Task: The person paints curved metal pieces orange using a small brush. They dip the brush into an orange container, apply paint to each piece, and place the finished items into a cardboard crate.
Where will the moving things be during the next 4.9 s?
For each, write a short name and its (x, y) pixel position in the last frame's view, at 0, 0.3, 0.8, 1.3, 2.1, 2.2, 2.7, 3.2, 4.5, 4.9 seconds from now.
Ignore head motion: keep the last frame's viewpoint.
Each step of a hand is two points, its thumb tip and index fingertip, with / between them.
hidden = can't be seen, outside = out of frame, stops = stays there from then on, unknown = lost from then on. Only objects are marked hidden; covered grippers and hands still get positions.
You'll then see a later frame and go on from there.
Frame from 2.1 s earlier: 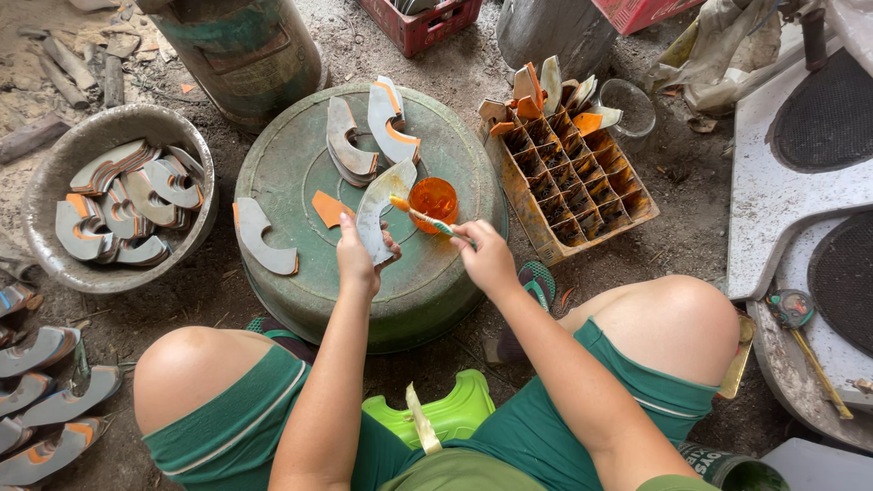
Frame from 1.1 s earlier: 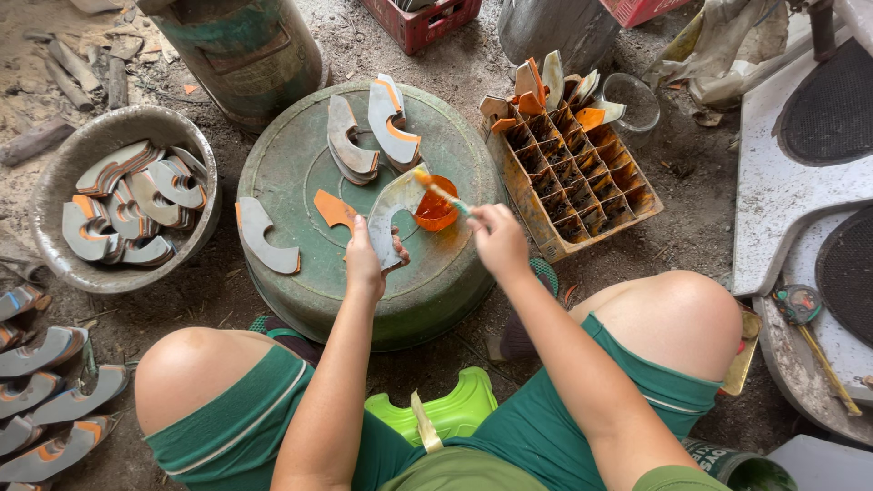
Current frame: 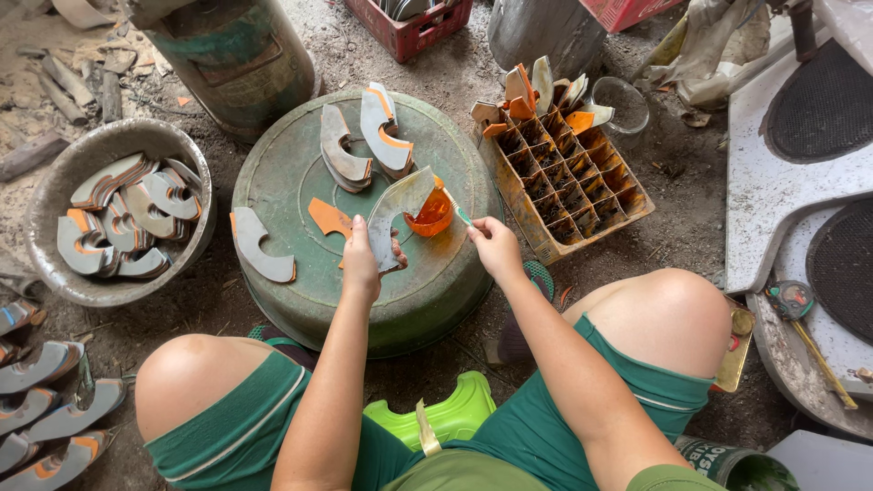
green and white toothbrush: (454, 205) (445, 223) (445, 200) (461, 183) (393, 220) (417, 204) (435, 204) (432, 203) (462, 198) (476, 205)
curved grey piece: (387, 209) (385, 206) (387, 210) (370, 184) (372, 189) (373, 193) (364, 184) (361, 184) (393, 225) (400, 224)
left hand: (355, 218)/(390, 231) (352, 215)/(389, 230) (352, 214)/(391, 231) (327, 179)/(377, 205) (340, 197)/(365, 203) (340, 197)/(365, 204) (328, 195)/(356, 201) (325, 192)/(354, 203) (400, 251)/(377, 228) (387, 255)/(379, 228)
right hand: (470, 226)/(469, 224) (462, 235)/(448, 239) (462, 230)/(464, 228) (472, 213)/(466, 209) (430, 237)/(428, 227) (444, 228)/(442, 220) (459, 224)/(458, 215) (467, 220)/(460, 210) (477, 199)/(482, 203) (505, 221)/(500, 225)

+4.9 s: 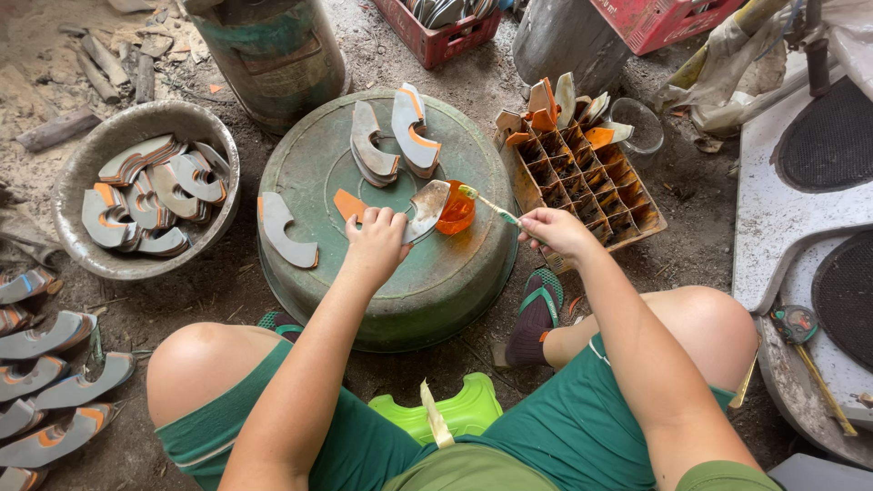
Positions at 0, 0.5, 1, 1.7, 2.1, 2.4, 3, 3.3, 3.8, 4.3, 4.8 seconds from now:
green and white toothbrush: (495, 207) (486, 200) (465, 219) (460, 209) (489, 192) (484, 193) (443, 230) (445, 225) (466, 202) (479, 199) (472, 198)
curved grey piece: (421, 220) (429, 213) (422, 208) (432, 214) (435, 209) (431, 209) (414, 205) (410, 200) (421, 202) stops
left hand: (406, 250)/(401, 222) (411, 243)/(412, 216) (410, 238)/(408, 211) (413, 244)/(420, 214) (414, 241)/(419, 213) (411, 238)/(407, 199) (408, 238)/(386, 190) (405, 233)/(383, 186) (408, 235)/(395, 191) (412, 229)/(398, 188) (409, 229)/(405, 201)
right hand: (524, 224)/(518, 228) (498, 225)/(499, 220) (497, 233)/(497, 232) (486, 226)/(488, 223) (499, 216)/(502, 214) (496, 218)/(498, 216) (473, 243)/(472, 241) (478, 240)/(476, 240) (485, 228)/(481, 227) (499, 220)/(491, 223) (491, 221)/(487, 216)

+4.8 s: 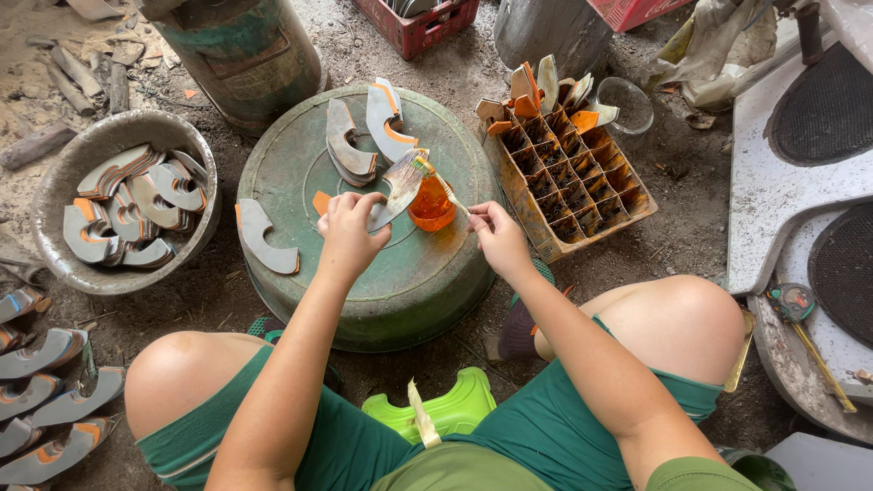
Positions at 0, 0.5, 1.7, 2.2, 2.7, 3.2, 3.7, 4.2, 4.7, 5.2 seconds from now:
green and white toothbrush: (452, 194) (440, 208) (423, 225) (451, 192) (461, 172) (476, 153) (456, 156) (441, 164) (444, 197) (468, 211)
curved grey piece: (400, 196) (405, 209) (387, 205) (389, 194) (428, 179) (426, 164) (429, 209) (433, 214) (361, 180) (372, 181)
left hand: (388, 229)/(382, 201) (385, 240)/(390, 212) (377, 235)/(360, 200) (395, 233)/(363, 194) (425, 227)/(401, 196) (436, 225)/(391, 182) (392, 237)/(407, 177) (393, 243)/(401, 199) (356, 232)/(325, 203) (368, 231)/(337, 206)
right hand: (472, 216)/(468, 211) (474, 220)/(470, 213) (455, 238)/(455, 234) (472, 213)/(469, 209) (435, 203)/(441, 209) (438, 193)/(443, 189) (445, 211)/(446, 205) (444, 193)/(445, 204) (454, 204)/(463, 201) (491, 221)/(490, 221)

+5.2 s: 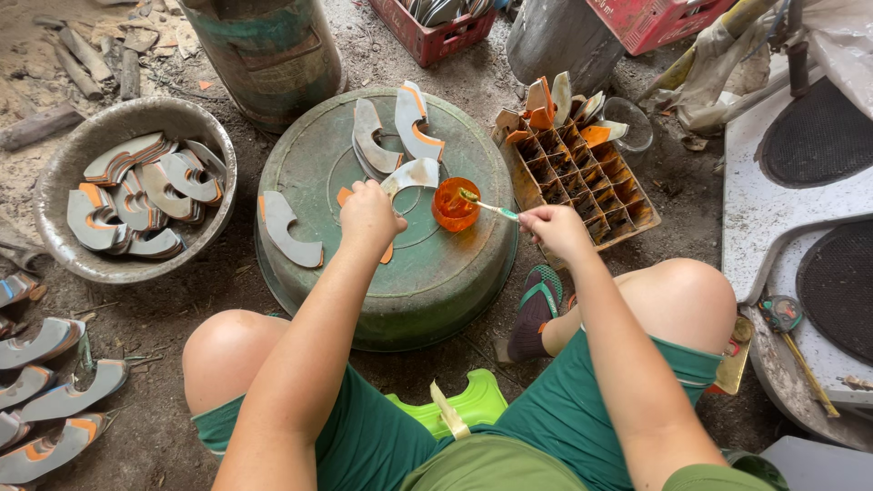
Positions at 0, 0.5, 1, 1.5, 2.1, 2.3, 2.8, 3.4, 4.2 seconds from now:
green and white toothbrush: (496, 209) (483, 225) (481, 220) (514, 181) (475, 200) (452, 211) (435, 204) (473, 194) (485, 184)
curved grey piece: (406, 175) (411, 178) (414, 183) (399, 170) (414, 173) (423, 174) (430, 172) (431, 171) (422, 161)
left hand: (399, 223)/(370, 197) (411, 226)/(380, 205) (413, 226)/(384, 212) (404, 213)/(369, 197) (409, 218)/(384, 201) (415, 219)/(388, 192) (422, 222)/(397, 193) (423, 213)/(399, 184) (417, 209)/(390, 185)
right hand: (519, 219)/(517, 219) (495, 247)/(500, 234) (496, 236)/(486, 236) (511, 220)/(520, 205) (477, 230)/(475, 222) (461, 231)/(465, 224) (454, 225)/(458, 221) (481, 217)/(483, 211) (498, 209)/(501, 204)

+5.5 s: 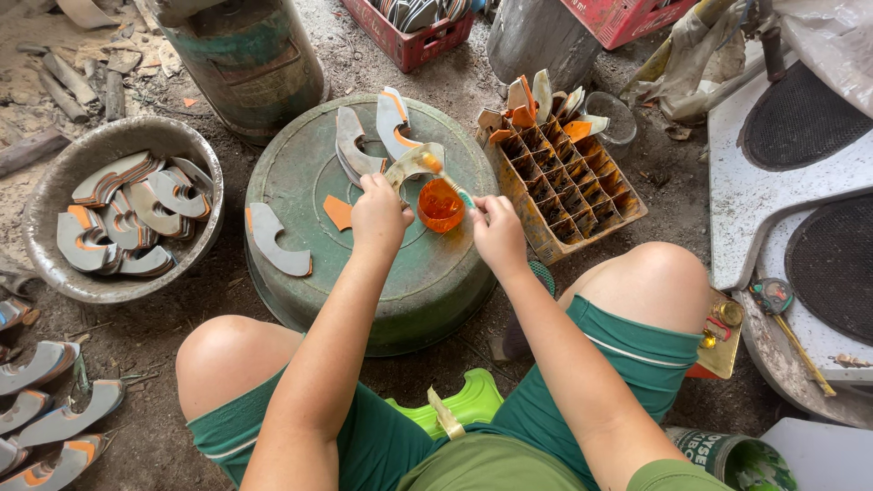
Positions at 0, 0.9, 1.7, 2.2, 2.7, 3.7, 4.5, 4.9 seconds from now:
green and white toothbrush: (457, 190) (492, 117) (490, 125) (467, 136) (448, 207) (469, 208) (466, 207) (473, 216)
curved grey piece: (408, 164) (452, 194) (469, 173) (437, 171) (398, 191) (413, 188) stops
left hand: (406, 210)/(380, 189) (442, 206)/(452, 205) (455, 223)/(449, 180) (416, 220)/(412, 193) (397, 235)/(382, 207) (400, 238)/(392, 210) stops
right hand: (474, 213)/(477, 206) (461, 169)/(474, 145) (464, 164)/(485, 163) (447, 166)/(473, 169) (470, 208)/(470, 207) (486, 222)/(482, 224) (483, 226)/(479, 231) (490, 228)/(489, 230)

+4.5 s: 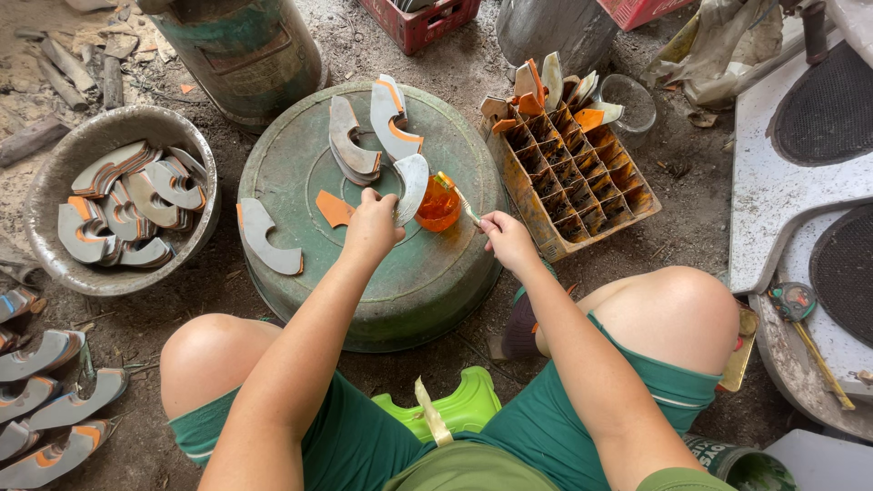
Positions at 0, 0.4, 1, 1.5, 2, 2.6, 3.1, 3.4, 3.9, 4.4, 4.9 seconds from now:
green and white toothbrush: (465, 203) (472, 212) (473, 202) (452, 221) (467, 203) (473, 199) (472, 196) (472, 207) (429, 236) (469, 194) (461, 205)
curved grey piece: (413, 185) (412, 186) (410, 186) (423, 190) (426, 198) (434, 213) (438, 213) (420, 205) (406, 202) (412, 207) (403, 193)
left hand: (397, 234)/(392, 205) (397, 233)/(391, 205) (396, 234)/(390, 206) (394, 238)/(401, 203) (385, 242)/(399, 209) (388, 251)/(406, 217) (393, 251)/(411, 216) (387, 245)/(400, 209) (377, 245)/(381, 214) (380, 244)/(386, 216) (377, 243)/(379, 205)
right hand: (483, 223)/(479, 228) (490, 226)/(490, 227) (486, 217)/(487, 215) (479, 224)/(479, 222) (486, 217)/(485, 214) (490, 210)/(490, 207) (495, 204)/(497, 202) (495, 214)/(495, 212) (455, 241)/(456, 238) (488, 206)/(490, 203) (475, 211)/(483, 207)

